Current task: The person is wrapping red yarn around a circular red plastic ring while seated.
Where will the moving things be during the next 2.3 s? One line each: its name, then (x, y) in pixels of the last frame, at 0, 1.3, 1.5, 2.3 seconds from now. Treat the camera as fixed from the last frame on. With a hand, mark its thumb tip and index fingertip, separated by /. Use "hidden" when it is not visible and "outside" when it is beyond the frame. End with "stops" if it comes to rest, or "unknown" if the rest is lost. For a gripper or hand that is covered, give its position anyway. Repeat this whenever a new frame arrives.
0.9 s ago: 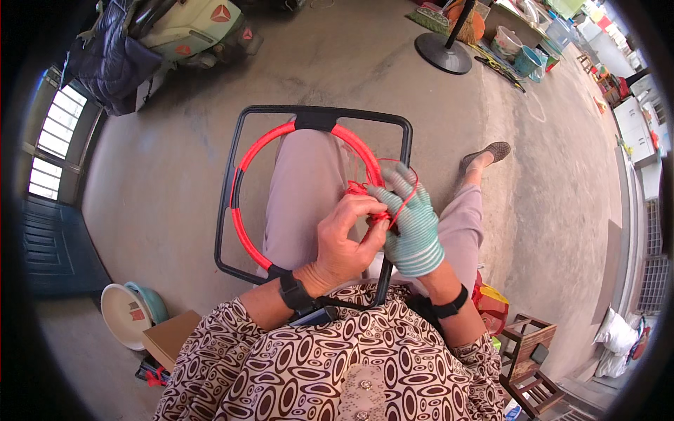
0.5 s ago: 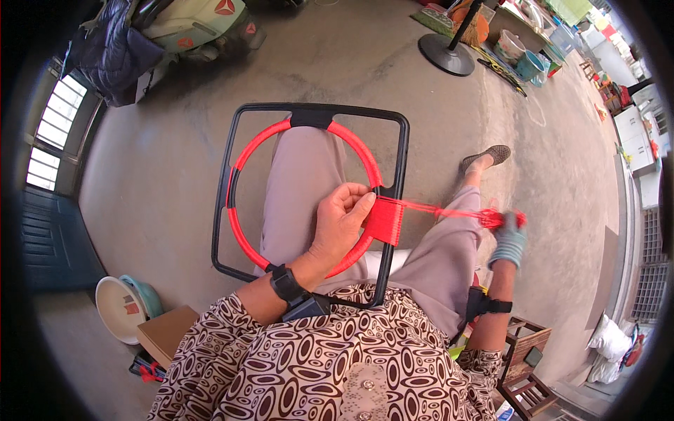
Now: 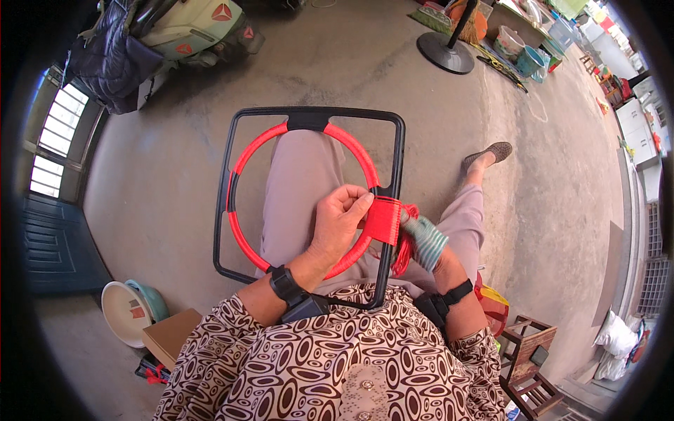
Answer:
bundle of red yarn: (404, 242) (433, 220) (435, 220) (361, 168)
left hand: (368, 195)/(371, 199) (373, 197)/(383, 202) (392, 215)/(404, 215) (362, 196)/(367, 190)
right hand: (402, 209)/(390, 224) (455, 185)/(445, 203) (450, 186)/(443, 205) (419, 185)/(415, 186)

